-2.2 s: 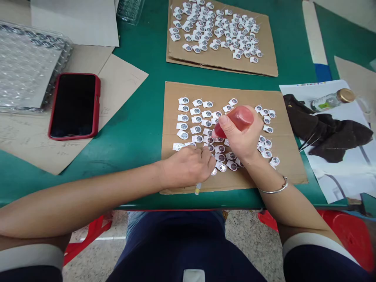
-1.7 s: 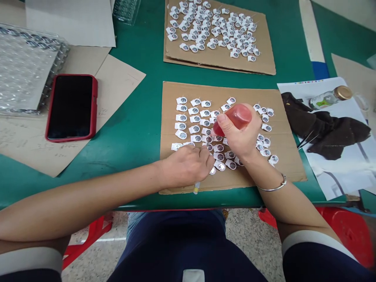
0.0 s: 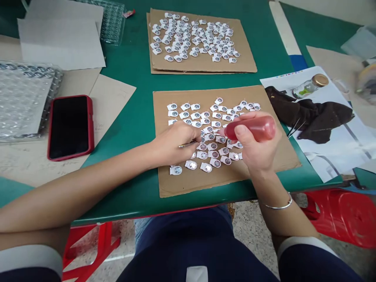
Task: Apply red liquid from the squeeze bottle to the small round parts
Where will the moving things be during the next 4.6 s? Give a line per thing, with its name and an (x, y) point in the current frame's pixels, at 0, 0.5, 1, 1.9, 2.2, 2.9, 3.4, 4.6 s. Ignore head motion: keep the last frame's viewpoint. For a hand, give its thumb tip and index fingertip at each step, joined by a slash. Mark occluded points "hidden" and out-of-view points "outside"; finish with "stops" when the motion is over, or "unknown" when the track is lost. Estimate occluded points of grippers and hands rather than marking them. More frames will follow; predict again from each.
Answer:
red squeeze bottle: (249, 129) (237, 144) (233, 142) (232, 144) (232, 143) (233, 143) (232, 144) (287, 113)
thin metal pick tool with yellow end: (191, 144) (186, 144) (187, 144) (188, 144) (187, 144) (187, 144) (186, 142) (180, 132)
left hand: (195, 144)/(198, 147) (193, 143)/(197, 146) (193, 143)/(198, 146) (192, 144)/(196, 146) (192, 145)/(197, 146) (191, 144)/(196, 146) (192, 143)/(196, 145) (196, 135)/(197, 136)
right hand: (233, 129)/(241, 118) (224, 142)/(233, 133) (220, 144)/(228, 133) (219, 142)/(226, 135) (220, 143)/(227, 135) (220, 143)/(227, 135) (220, 143)/(226, 135) (306, 100)/(268, 108)

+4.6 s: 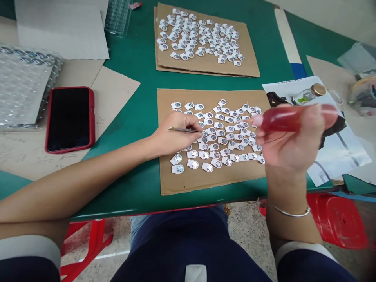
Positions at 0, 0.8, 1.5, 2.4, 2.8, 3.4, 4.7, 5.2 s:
red squeeze bottle: (294, 118) (299, 81) (256, 96) (224, 113) (222, 114) (223, 113) (225, 113) (226, 110)
thin metal pick tool with yellow end: (185, 130) (180, 128) (189, 145) (198, 158) (198, 159) (198, 159) (198, 158) (191, 146)
left hand: (200, 134)/(202, 135) (199, 126)/(198, 126) (198, 140)/(200, 142) (200, 149)/(200, 151) (201, 149)/(200, 151) (200, 148)/(199, 152) (200, 147)/(199, 150) (195, 141)/(198, 144)
right hand: (313, 107)/(275, 112) (314, 64)/(282, 77) (258, 84)/(248, 95) (212, 111)/(214, 113) (209, 112)/(213, 115) (211, 111)/(214, 114) (211, 114)/(215, 114) (211, 110)/(219, 112)

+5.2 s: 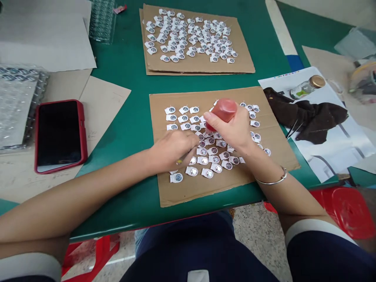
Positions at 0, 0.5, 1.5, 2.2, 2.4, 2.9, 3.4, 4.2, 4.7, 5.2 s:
red squeeze bottle: (221, 114) (236, 133) (227, 136) (228, 136) (229, 135) (230, 134) (231, 134) (232, 134) (275, 115) (280, 118)
thin metal pick tool with yellow end: (188, 154) (178, 130) (176, 129) (176, 128) (176, 128) (176, 128) (176, 128) (176, 128) (171, 123) (138, 140)
left hand: (192, 148)/(195, 150) (193, 138)/(193, 138) (192, 137)/(192, 136) (193, 137)/(192, 137) (193, 137)/(192, 136) (194, 137)/(193, 136) (194, 137)/(193, 135) (193, 137)/(193, 136) (193, 131)/(191, 129) (164, 140)/(159, 140)
right hand: (205, 116)/(214, 116) (229, 134)/(233, 124) (214, 138)/(221, 128) (217, 137)/(222, 129) (218, 135)/(222, 129) (219, 134)/(223, 128) (219, 135)/(224, 128) (219, 135)/(225, 129) (296, 103)/(264, 111) (304, 106)/(268, 115)

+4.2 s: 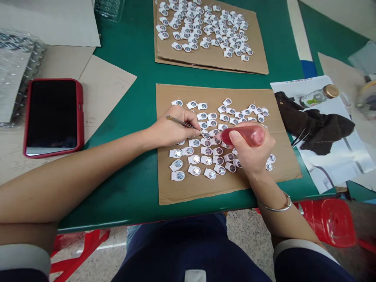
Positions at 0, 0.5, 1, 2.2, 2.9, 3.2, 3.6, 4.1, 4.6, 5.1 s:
red squeeze bottle: (242, 136) (292, 121) (300, 125) (231, 120) (198, 131) stops
thin metal pick tool with yellow end: (183, 123) (180, 117) (142, 131) (158, 168) (167, 180) stops
left hand: (200, 134)/(200, 133) (202, 129)/(201, 126) (170, 135)/(164, 134) (167, 160)/(169, 160) (173, 169)/(173, 168) stops
right hand: (229, 135)/(235, 129) (318, 111)/(280, 115) (330, 115)/(287, 120) (236, 104)/(222, 112) (186, 130)/(195, 124) (183, 131)/(194, 126) (182, 131)/(191, 125) (186, 128)/(193, 123) (186, 129)/(191, 122) (185, 131)/(190, 126)

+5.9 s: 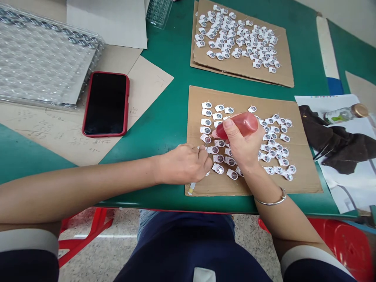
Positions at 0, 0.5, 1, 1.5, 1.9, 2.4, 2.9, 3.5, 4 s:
thin metal pick tool with yellow end: (196, 171) (196, 170) (197, 169) (197, 170) (196, 169) (196, 169) (197, 169) (192, 162) (188, 149)
left hand: (204, 160)/(202, 160) (204, 159)/(202, 160) (204, 159)/(203, 159) (204, 159)/(202, 160) (204, 159)/(202, 159) (204, 159)/(201, 160) (204, 159)/(201, 160) (198, 153)/(197, 156) (199, 146)/(200, 151)

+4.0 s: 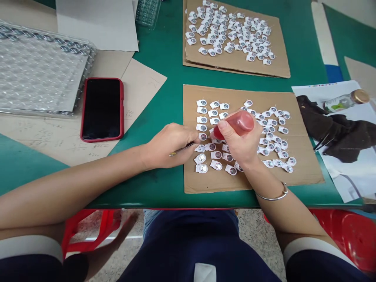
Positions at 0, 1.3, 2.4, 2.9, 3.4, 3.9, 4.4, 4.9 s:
red squeeze bottle: (234, 125) (231, 127) (271, 121) (259, 126) (230, 133) (225, 135) stops
thin metal pick tool with yellow end: (184, 148) (182, 142) (179, 173) (183, 174) (190, 184) stops
left hand: (195, 144)/(196, 149) (193, 141)/(195, 143) (190, 164)/(192, 163) (189, 165)/(191, 166) (197, 173)/(196, 172) stops
right hand: (217, 124)/(226, 121) (217, 124)/(222, 124) (281, 109)/(259, 112) (261, 116)/(247, 117) (214, 133)/(218, 130) (208, 137)/(213, 133) stops

